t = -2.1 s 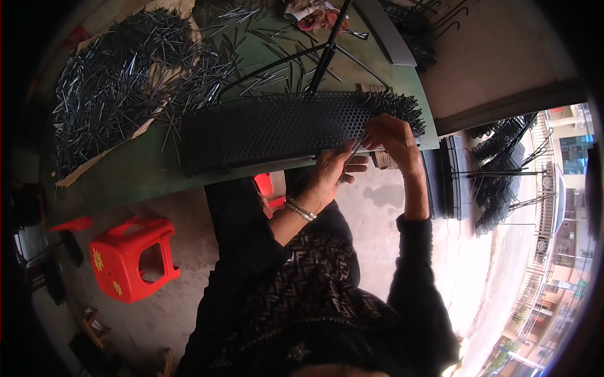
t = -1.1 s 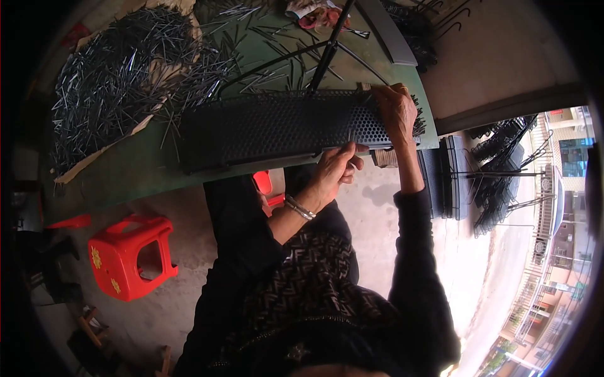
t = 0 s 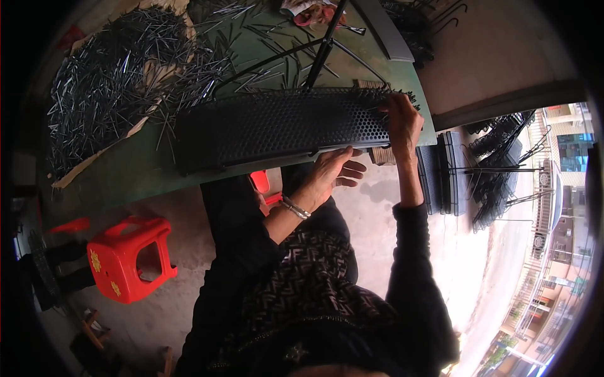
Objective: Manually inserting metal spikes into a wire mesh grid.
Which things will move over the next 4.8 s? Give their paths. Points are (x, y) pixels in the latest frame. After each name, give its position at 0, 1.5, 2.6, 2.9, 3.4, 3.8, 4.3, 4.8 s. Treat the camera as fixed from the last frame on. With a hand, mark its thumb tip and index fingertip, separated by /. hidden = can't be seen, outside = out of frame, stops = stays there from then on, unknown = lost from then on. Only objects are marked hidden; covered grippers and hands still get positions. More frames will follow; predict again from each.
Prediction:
bundle of metal spikes: hidden hidden hidden hidden hidden hidden (196, 63) (147, 57)
left hand: (351, 147)/(360, 155) (184, 55)/(157, 66) (180, 57)/(163, 50) (177, 71)/(168, 46) (199, 99)/(188, 76) (205, 91)/(194, 79) (199, 44)/(202, 47) (138, 38)/(140, 39)
right hand: (394, 100)/(390, 97) (322, 134)/(320, 129) (321, 142)/(317, 135) (320, 138)/(317, 132) (318, 134)/(317, 127) (318, 132)/(318, 126) (263, 79)/(261, 77) (176, 157)/(166, 152)

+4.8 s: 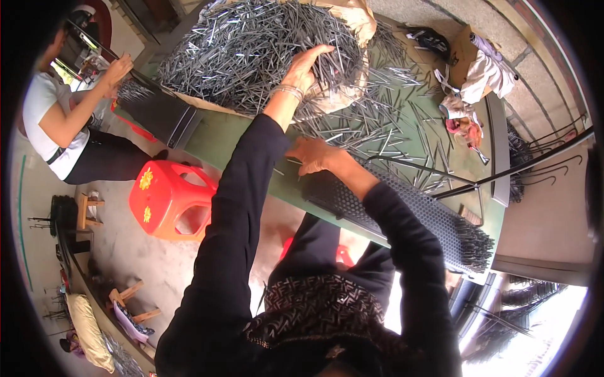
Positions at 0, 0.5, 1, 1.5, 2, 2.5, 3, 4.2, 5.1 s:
bundle of metal spikes: (329, 70) (317, 88) (339, 103) (322, 124) (333, 121) (314, 106) (309, 116) (344, 130) (420, 260)
left hand: (332, 46)/(331, 48) (316, 63)/(319, 67) (343, 116)/(336, 106) (340, 124)/(325, 105) (340, 130)/(337, 128) (329, 114)/(327, 105) (322, 121)/(310, 106) (346, 112)/(351, 113) (432, 267)/(434, 263)
right hand: (296, 170)/(289, 157) (353, 137)/(351, 127) (319, 117)/(339, 101) (313, 102)/(316, 99) (350, 84)/(338, 90) (326, 93)/(324, 98) (320, 85)/(306, 93) (377, 122)/(364, 109) (444, 256)/(440, 255)

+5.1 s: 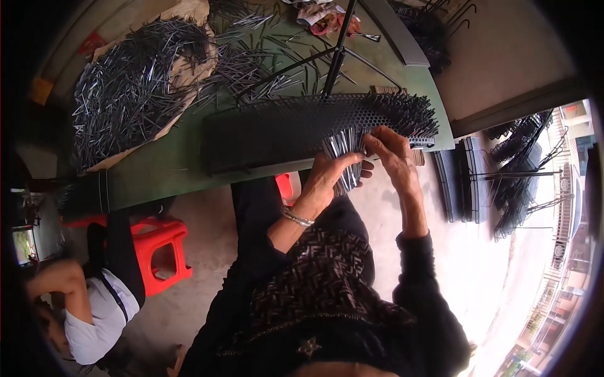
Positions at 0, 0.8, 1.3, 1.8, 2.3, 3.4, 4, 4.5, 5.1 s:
bundle of metal spikes: (345, 157) (348, 164) (350, 164) (353, 164) (352, 164) (348, 165) (351, 167) (344, 167) (353, 169)
left hand: (361, 156)/(365, 151) (362, 162)/(365, 159) (364, 157)/(364, 160) (368, 161)/(367, 163) (366, 160)/(365, 164) (365, 161)/(365, 160) (367, 164)/(369, 161) (360, 159)/(361, 160) (364, 162)/(369, 164)
right hand: (368, 138)/(367, 140) (374, 146)/(373, 144) (418, 113)/(416, 111) (414, 106)/(414, 104) (404, 105)/(404, 99) (375, 147)/(373, 150) (380, 147)/(377, 147) (422, 133)/(419, 132) (426, 119)/(424, 117)

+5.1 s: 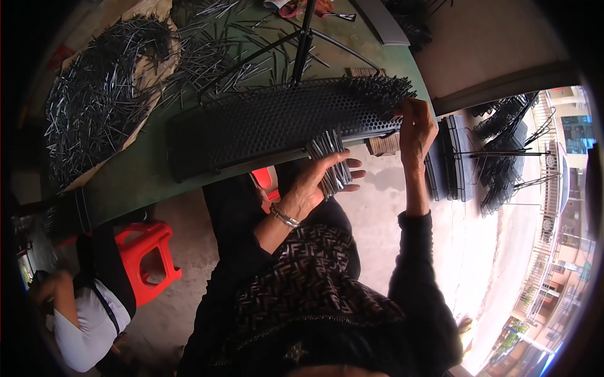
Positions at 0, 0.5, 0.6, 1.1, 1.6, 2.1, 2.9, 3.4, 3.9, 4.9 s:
left hand: (342, 153)/(347, 154) (343, 154)/(347, 156) (344, 155)/(348, 157) (350, 156)/(350, 160) (351, 152)/(351, 155) (355, 157)/(353, 158) (351, 161)/(352, 159) (341, 149)/(342, 151) (350, 153)/(349, 156) (356, 161)/(358, 161)
right hand: (408, 103)/(406, 101) (405, 101)/(404, 100) (405, 101)/(404, 100) (388, 97)/(387, 97) (390, 103)/(388, 97) (386, 113)/(388, 104) (367, 146)/(364, 147) (426, 120)/(423, 117) (416, 117)/(410, 115) (362, 146)/(364, 150)

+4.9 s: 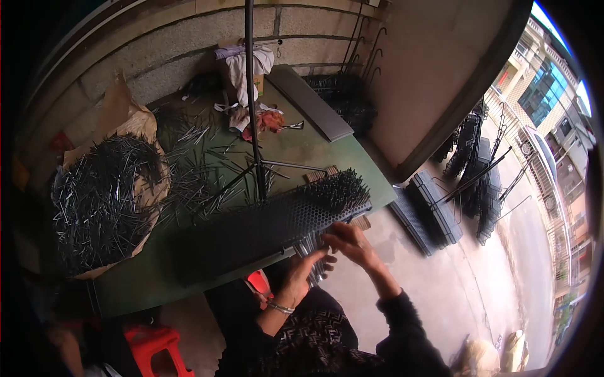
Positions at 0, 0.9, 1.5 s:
bundle of metal spikes: (312, 256) (301, 247) (297, 249)
left hand: (324, 250)/(328, 250) (314, 240)/(317, 237) (311, 240)/(312, 239)
right hand: (325, 237)/(329, 240) (320, 223)/(318, 226) (318, 225)/(315, 227)

